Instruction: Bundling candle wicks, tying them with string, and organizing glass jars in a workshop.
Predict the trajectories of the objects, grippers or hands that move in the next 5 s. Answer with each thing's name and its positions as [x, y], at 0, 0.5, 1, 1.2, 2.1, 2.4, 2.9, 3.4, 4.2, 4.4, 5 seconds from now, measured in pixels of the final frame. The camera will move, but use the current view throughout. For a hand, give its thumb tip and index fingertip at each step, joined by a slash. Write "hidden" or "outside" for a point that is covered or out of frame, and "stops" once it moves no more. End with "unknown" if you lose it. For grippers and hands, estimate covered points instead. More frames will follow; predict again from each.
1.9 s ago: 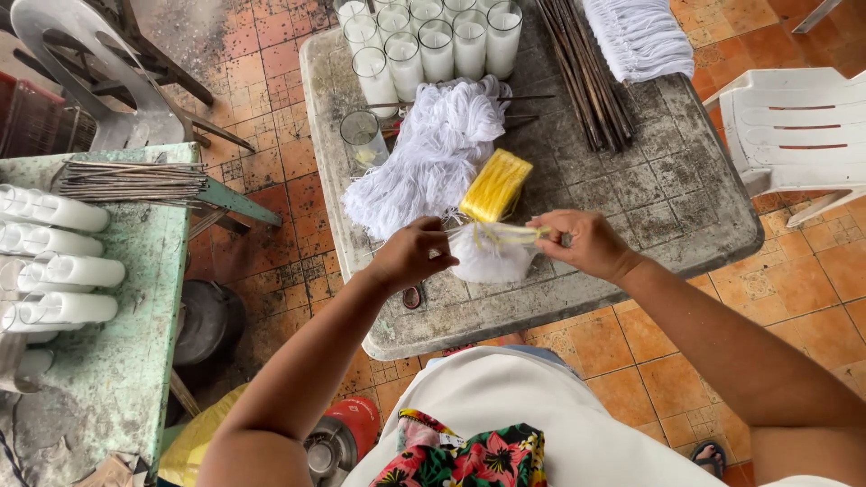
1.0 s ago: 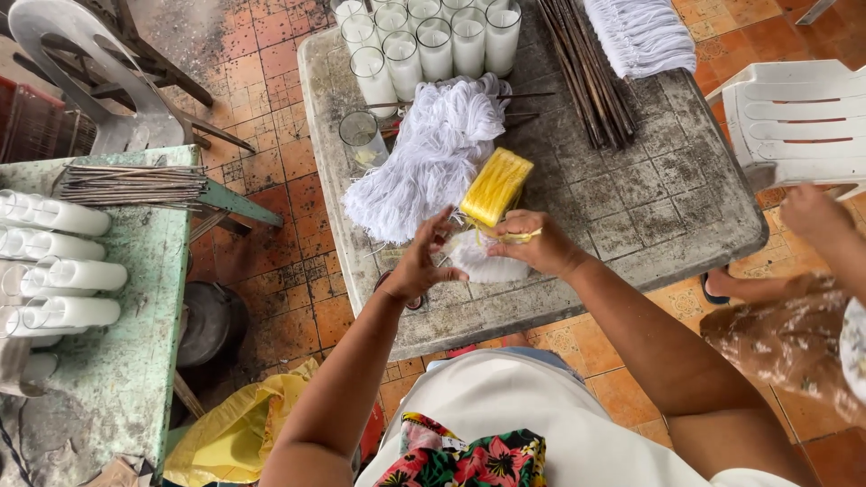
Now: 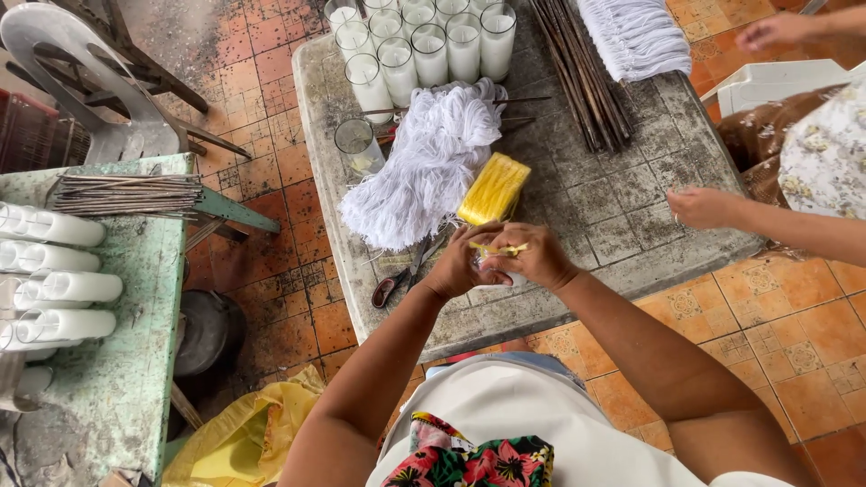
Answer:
bundle of thin white candles: [487, 268] [497, 266] [506, 265] [501, 265] [495, 278] [488, 276] [502, 286] [475, 276] [477, 275] [477, 277] [467, 274]
left hand: [510, 287]/[506, 235] [509, 270]/[506, 247] [526, 266]/[518, 242] [525, 264]/[516, 250] [518, 259]/[499, 244] [490, 264]/[481, 241] [515, 261]/[514, 247] [486, 243]/[486, 234] [468, 229]/[468, 198] [480, 277]/[477, 253] [477, 266]/[477, 262]
right hand: [482, 262]/[490, 250] [467, 259]/[474, 235] [534, 282]/[530, 186] [497, 287]/[494, 198] [475, 229]/[460, 226] [456, 261]/[456, 251] [457, 269]/[463, 254] [460, 269]/[464, 262] [464, 269]/[462, 251] [464, 271]/[455, 226] [468, 281]/[456, 223]

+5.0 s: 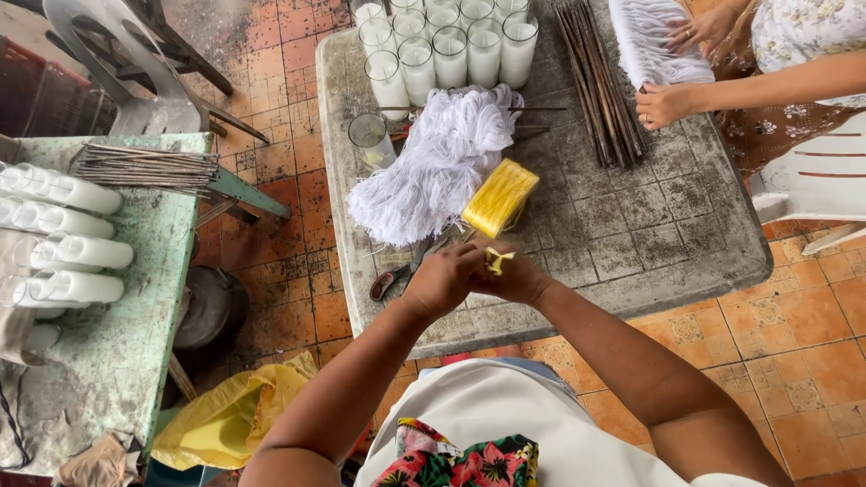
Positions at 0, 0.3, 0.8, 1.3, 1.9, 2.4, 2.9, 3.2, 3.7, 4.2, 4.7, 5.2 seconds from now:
bundle of thin white candles: [468, 281] [463, 279] [484, 294] [495, 291] [502, 294] [500, 300] [501, 306] [502, 309] [487, 282] [488, 282] [488, 282] [504, 295]
yellow tying string: [497, 260] [489, 294] [493, 286] [498, 266] [499, 280] [516, 298] [525, 301] [529, 283] [528, 271] [522, 276] [506, 260] [524, 248]
left hand: [479, 275]/[479, 271] [471, 307]/[461, 225] [503, 305]/[506, 268] [513, 284]/[510, 266] [517, 290]/[515, 279] [525, 285]/[513, 279] [537, 285]/[522, 279] [548, 296]/[537, 267] [458, 215]/[460, 203] [526, 291]/[532, 259] [504, 239]/[499, 230] [522, 264]/[514, 264]
right hand: [468, 289]/[461, 230] [462, 288]/[463, 281] [467, 288]/[483, 282] [515, 291]/[506, 246] [514, 294]/[504, 229] [489, 263]/[477, 263] [490, 284]/[480, 278] [482, 301]/[476, 284] [490, 273]/[482, 279] [488, 275]/[493, 281] [484, 271]/[490, 275] [483, 275]/[485, 273]

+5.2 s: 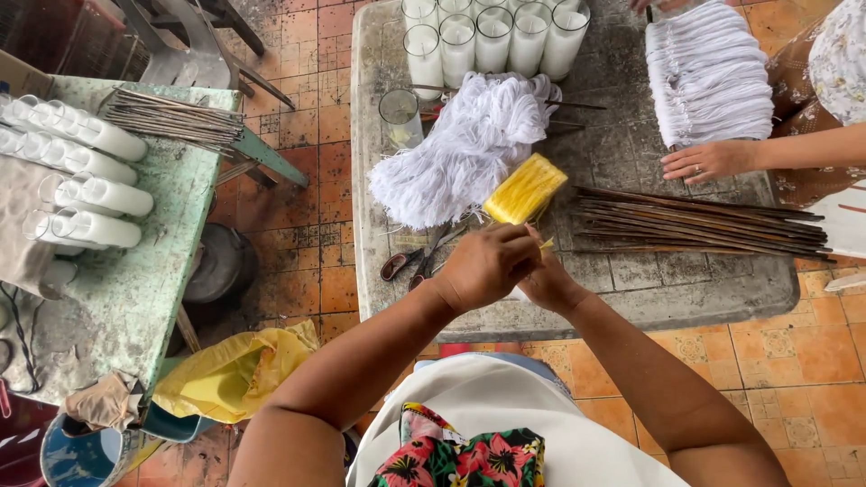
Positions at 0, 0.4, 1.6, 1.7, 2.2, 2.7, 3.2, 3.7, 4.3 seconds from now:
bundle of thin white candles: [516, 291] [499, 273] [514, 269] [515, 270] [516, 265] [510, 266] [494, 266] stops
yellow tying string: [544, 246] [542, 256] [557, 240] [556, 241] [557, 237] [548, 255] [506, 269] [504, 269] [500, 246]
left hand: [541, 263]/[533, 261] [440, 187]/[441, 169] [542, 237]/[541, 228] [545, 233]/[553, 189] [481, 215]/[510, 208] [450, 202]/[449, 204] [505, 240]/[508, 236] [488, 250]/[486, 253] [472, 298]/[468, 304]
right hand: [497, 268]/[500, 266] [508, 265]/[512, 275] [523, 245]/[523, 264] [524, 244]/[515, 257] [523, 241]/[524, 262] [517, 254]/[525, 272] [503, 265]/[507, 264] [504, 265]/[509, 261] [498, 249]/[509, 244]

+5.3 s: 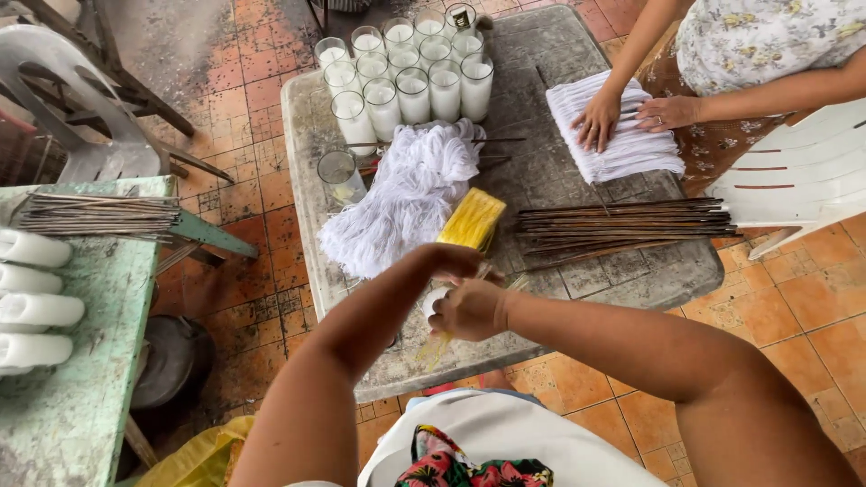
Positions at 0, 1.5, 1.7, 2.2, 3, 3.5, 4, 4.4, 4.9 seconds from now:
bundle of thin white candles: [438, 303] hidden hidden [469, 304] [471, 291] [475, 291] [463, 293] [461, 297] [460, 301]
yellow tying string: [433, 349] [429, 345] [434, 360] [455, 277] [472, 236] [465, 248] [455, 247] [453, 274] [455, 263]
left hand: [478, 278]/[485, 273] [475, 295]/[486, 287] [492, 302]/[503, 301] [441, 257]/[444, 268] [476, 267]/[450, 238] [482, 256]/[475, 256] [447, 266]/[460, 246] [455, 283]/[454, 270] [452, 274]/[457, 274]
right hand: [439, 329]/[440, 322] [431, 332]/[442, 319] [439, 346]/[446, 337] [447, 283]/[455, 275] [469, 233]/[476, 235] [493, 279]/[496, 281] [464, 284]/[470, 286] [472, 274]/[464, 274] [463, 267]/[464, 249]

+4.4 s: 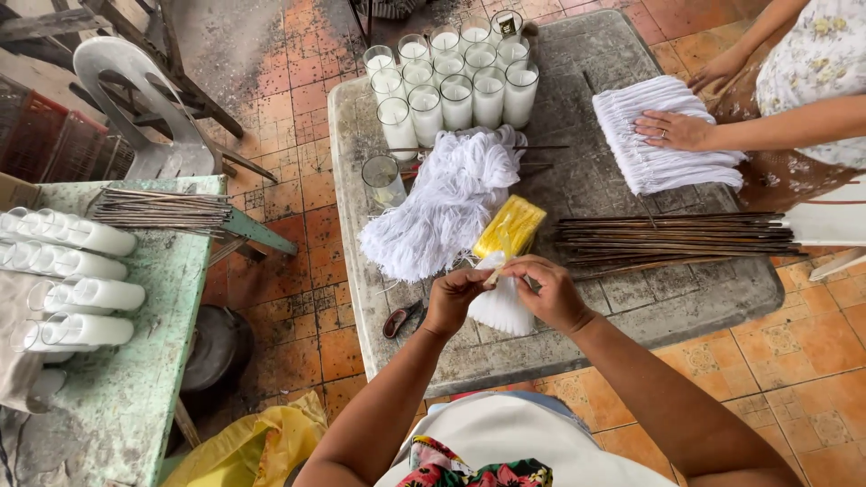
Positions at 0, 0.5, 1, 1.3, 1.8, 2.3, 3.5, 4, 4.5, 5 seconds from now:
bundle of thin white candles: [499, 298] [499, 300] [501, 302] [501, 302] [497, 302] [503, 304] [498, 298] [513, 265] stops
yellow tying string: [492, 275] [494, 264] [495, 265] [497, 262] [493, 259] [496, 260] [508, 254] [521, 186] [522, 175] [518, 175]
left hand: [494, 283]/[494, 270] [491, 274]/[497, 274] [495, 272]/[480, 259] [492, 269]/[493, 264] [494, 272]/[475, 268] [496, 279]/[491, 280] [496, 249]/[487, 251] [513, 193]/[510, 200] [531, 201]/[530, 203] [522, 196]/[513, 191]
right hand: [512, 275]/[505, 274] [502, 268]/[505, 250] [504, 275]/[512, 259] [504, 274]/[512, 263] [503, 271]/[490, 264] [502, 270]/[504, 262] [514, 281]/[513, 282] [524, 210]/[528, 203] [528, 199]/[559, 159] [529, 201]/[547, 158]

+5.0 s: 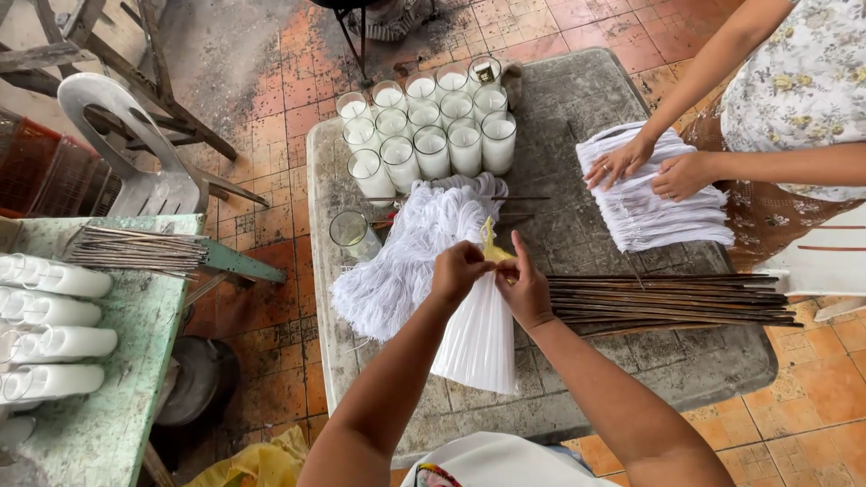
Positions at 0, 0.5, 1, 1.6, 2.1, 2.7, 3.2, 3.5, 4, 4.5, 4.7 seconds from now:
dark-handled scissors: [372, 376] [372, 376] [372, 376] [372, 376] [386, 376] [412, 389] [472, 315] [477, 311] [489, 297] [371, 381] [366, 401]
left hand: [493, 265]/[484, 259] [489, 265]/[492, 267] [466, 265]/[463, 263] [502, 280]/[504, 274] [382, 406]/[369, 392] [427, 409]/[421, 371] [473, 341]/[479, 339] [481, 335]/[486, 335] [489, 322]/[501, 317] [375, 419]/[366, 400] [358, 428]/[353, 412]
right hand: [501, 270]/[518, 228] [515, 263]/[514, 253] [510, 275]/[513, 276] [489, 289]/[490, 262] [503, 264]/[507, 262] [514, 266]/[521, 265] [517, 268]/[526, 267] [513, 270]/[524, 269] [513, 271]/[522, 273] [536, 338]/[544, 338] [479, 409]/[487, 403]

